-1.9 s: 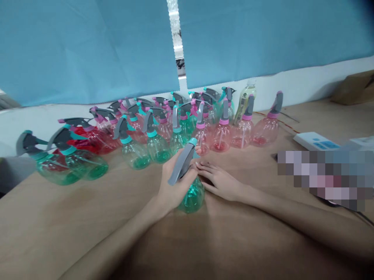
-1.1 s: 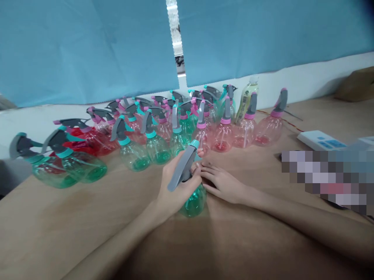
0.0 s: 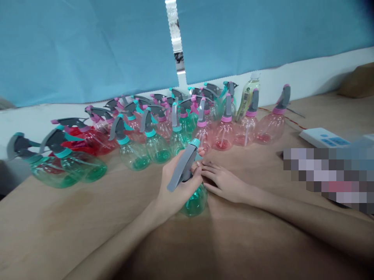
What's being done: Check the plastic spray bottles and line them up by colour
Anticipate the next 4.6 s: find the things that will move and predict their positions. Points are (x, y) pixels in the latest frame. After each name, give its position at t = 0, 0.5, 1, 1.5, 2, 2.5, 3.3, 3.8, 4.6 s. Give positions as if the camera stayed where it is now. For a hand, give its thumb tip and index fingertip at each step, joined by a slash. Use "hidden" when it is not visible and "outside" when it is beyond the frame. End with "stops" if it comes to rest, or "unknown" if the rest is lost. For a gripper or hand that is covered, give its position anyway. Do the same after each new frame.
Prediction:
left hand: (200, 168)/(196, 170) (197, 167)/(198, 158) (194, 161)/(194, 160) (190, 161)/(192, 163) (192, 162)/(193, 155) (195, 161)/(195, 148) stops

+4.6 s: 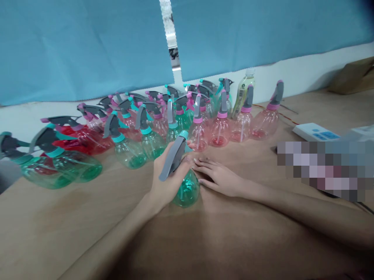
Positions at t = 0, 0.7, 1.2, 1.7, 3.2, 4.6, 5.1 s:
left hand: (190, 157)/(190, 145) (185, 160)/(189, 155) (185, 161)/(188, 160) (187, 159)/(191, 148) (195, 162)/(190, 144) (193, 161)/(191, 155) (192, 158)/(191, 146)

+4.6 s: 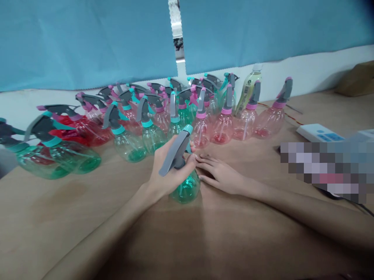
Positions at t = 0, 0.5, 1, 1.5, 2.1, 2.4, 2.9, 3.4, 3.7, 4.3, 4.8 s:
green spray bottle with grey and teal trigger: (183, 171) (183, 168) (182, 167) (183, 167) (183, 167) (183, 167) (182, 170) (183, 171) (183, 172) (122, 194) (77, 180)
left hand: (195, 156)/(194, 150) (195, 154)/(194, 141) (194, 154)/(193, 135) (194, 154)/(193, 136) (194, 154)/(193, 135) (194, 153)/(192, 138) (192, 159)/(191, 153) (192, 159)/(195, 148) (194, 158)/(194, 140) (138, 182)/(121, 154) (82, 175)/(71, 177)
right hand: (199, 179)/(192, 163) (199, 179)/(193, 163) (199, 178)/(192, 163) (199, 178)/(192, 162) (199, 178)/(192, 162) (199, 178)/(192, 162) (199, 178)/(192, 163) (200, 178)/(192, 167) (204, 193)/(199, 155) (133, 222)/(138, 179) (100, 193)/(107, 171)

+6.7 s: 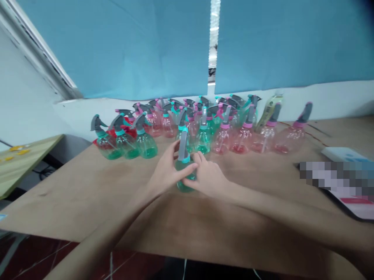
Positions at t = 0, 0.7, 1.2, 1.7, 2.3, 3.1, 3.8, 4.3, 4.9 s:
green spray bottle with grey and teal trigger: (185, 165) (210, 168) stops
left hand: (194, 163)/(184, 142) (221, 156)/(225, 145) (218, 154)/(218, 153) (221, 154)/(219, 152) (218, 154)/(217, 153) (221, 153)/(219, 150) stops
right hand: (181, 176)/(189, 163) (221, 166)/(218, 160) (218, 168)/(212, 162) stops

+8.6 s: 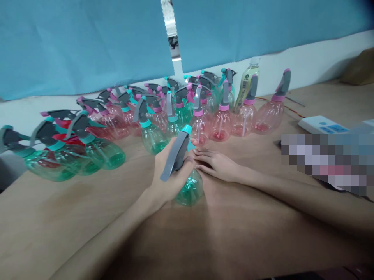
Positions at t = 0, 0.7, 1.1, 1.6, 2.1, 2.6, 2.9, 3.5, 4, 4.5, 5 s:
green spray bottle with grey and teal trigger: (186, 173) (185, 174) (185, 174) (184, 175) (179, 170) (173, 165) (173, 165) (173, 166) (172, 165) (173, 166) (166, 165)
left hand: (190, 158)/(189, 154) (188, 160)/(190, 159) (191, 160)/(190, 155) (189, 159)/(188, 160) (182, 156)/(187, 137) (175, 151)/(180, 134) (177, 152)/(180, 136) (176, 154)/(183, 140) (175, 154)/(182, 148) (175, 155)/(182, 142) (169, 155)/(176, 140)

